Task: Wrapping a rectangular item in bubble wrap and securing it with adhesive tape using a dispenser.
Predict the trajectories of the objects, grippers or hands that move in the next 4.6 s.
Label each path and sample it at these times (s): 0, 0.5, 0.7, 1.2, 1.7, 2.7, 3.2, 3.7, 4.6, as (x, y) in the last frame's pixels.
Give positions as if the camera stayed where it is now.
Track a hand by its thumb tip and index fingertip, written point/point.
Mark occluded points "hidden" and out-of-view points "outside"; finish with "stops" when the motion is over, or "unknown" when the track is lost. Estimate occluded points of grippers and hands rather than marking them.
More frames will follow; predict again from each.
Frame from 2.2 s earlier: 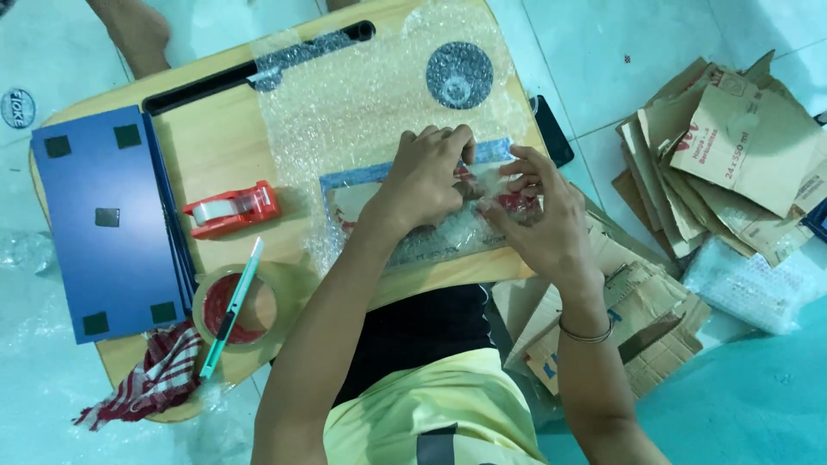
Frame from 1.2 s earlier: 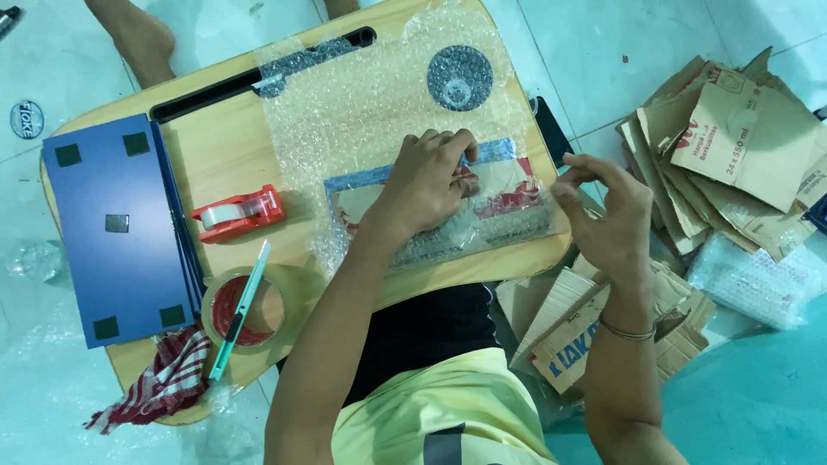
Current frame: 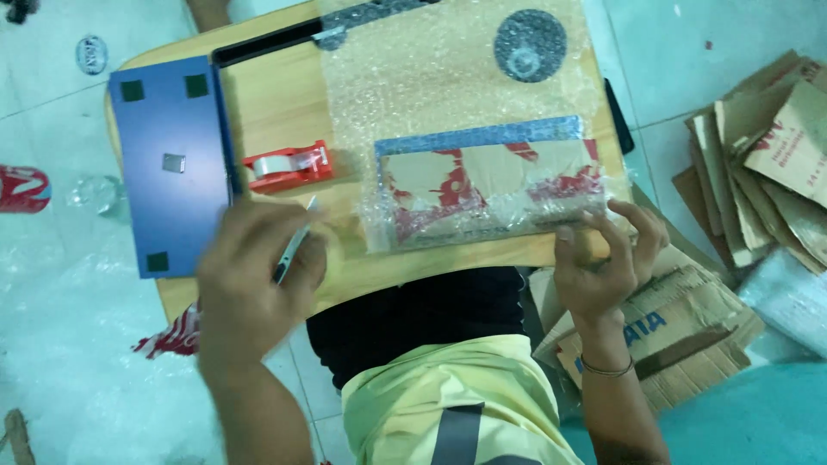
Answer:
red tape dispenser: (288, 168) (295, 160) (298, 146) (310, 159) (282, 155) (275, 162) stops
bubble wrap sheet: (465, 116) (465, 116) (465, 116) (465, 116) (470, 125) (458, 122) (451, 171) (462, 174) (457, 164)
blue rectangular item with cardboard cover: (488, 181) (488, 181) (488, 181) (488, 181) (492, 184) (486, 196) (483, 233) (494, 241) (488, 196)
left hand: (329, 240)/(325, 210) (263, 170)/(279, 144) (270, 157)/(277, 129) (282, 170)/(292, 136) (274, 182)/(255, 130) (410, 260)/(431, 216) (408, 289)/(425, 246) (410, 294)/(427, 248) (424, 255)/(434, 220)
right hand: (562, 225)/(583, 218) (583, 238)/(574, 234) (578, 239)/(572, 237) (533, 243)/(554, 228) (567, 237)/(575, 212) (576, 243)/(571, 210) (606, 263)/(587, 225) (526, 99)/(538, 17) (575, 191)/(558, 190)

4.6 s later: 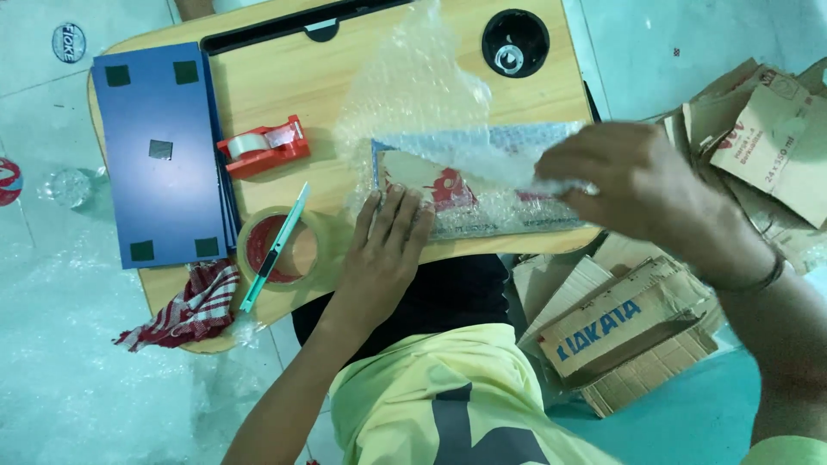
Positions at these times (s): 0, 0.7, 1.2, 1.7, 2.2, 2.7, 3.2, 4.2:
bubble wrap sheet: (452, 149) (480, 165) (486, 182) (467, 186) (459, 191) (466, 189) (474, 214) (473, 158)
blue rectangular item with cardboard cover: (478, 183) (485, 178) (484, 183) (479, 177) (475, 180) (479, 180) (489, 210) (483, 159)
left hand: (415, 245)/(425, 208) (461, 245)/(489, 188) (457, 164)/(455, 75) (400, 246)/(386, 234) (392, 233)/(402, 240) (399, 261)/(406, 237) (393, 249)/(399, 245) (366, 115)/(378, 111)
right hand: (559, 178)/(544, 176) (525, 235)/(512, 231) (524, 238)/(513, 232) (523, 233)/(519, 220) (536, 235)/(536, 230) (557, 229)/(557, 219) (597, 233)/(595, 226) (575, 101)/(572, 84)

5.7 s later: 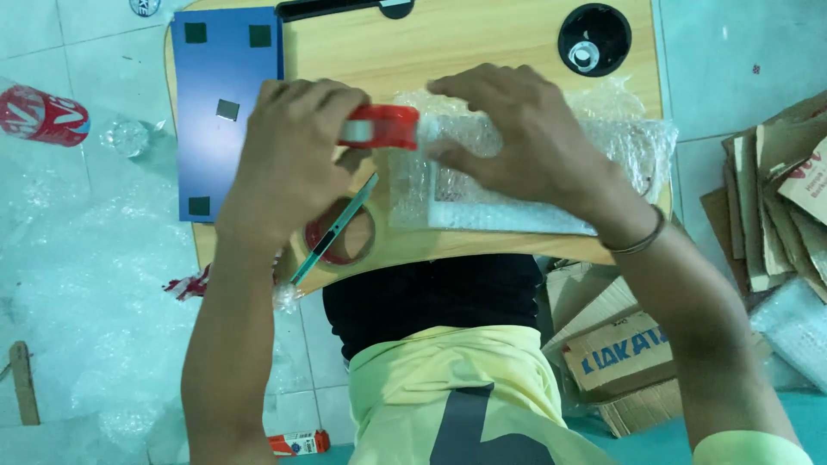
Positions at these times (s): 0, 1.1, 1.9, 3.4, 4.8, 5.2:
red tape dispenser: (375, 128) (415, 153) (425, 160) (355, 113) (358, 127) (358, 127)
bubble wrap sheet: (543, 174) (543, 174) (543, 174) (543, 174) (522, 169) (529, 170)
left hand: (364, 154)/(364, 106) (378, 166)/(407, 117) (389, 184)/(415, 127) (353, 144)/(350, 81) (426, 50)/(422, 65) (432, 62)/(432, 68)
right hand: (434, 150)/(436, 88) (477, 185)/(488, 183) (479, 185)/(489, 184) (509, 173)/(505, 159) (479, 102)/(475, 94) (476, 95)/(480, 92)

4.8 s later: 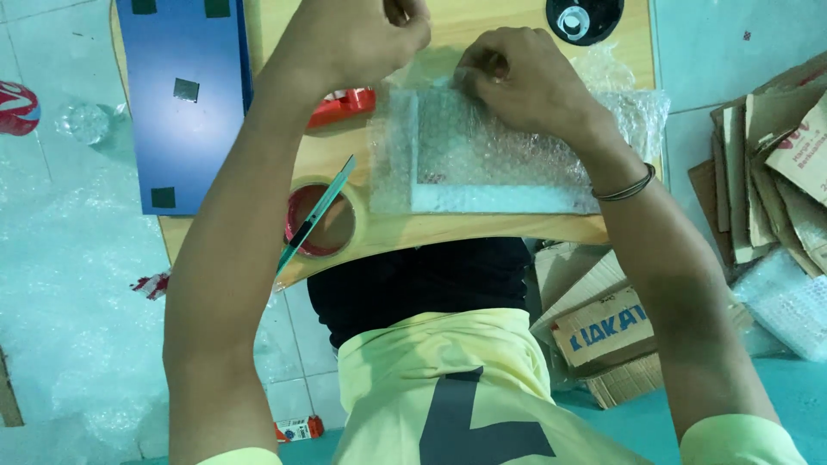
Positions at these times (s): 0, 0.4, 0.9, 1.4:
left hand: (413, 19)/(409, 35) (420, 33)/(420, 39) (437, 64)/(438, 64) (433, 88)/(432, 92)
right hand: (472, 76)/(467, 67) (468, 69)/(472, 65) (472, 93)/(467, 85) (475, 91)/(468, 82)

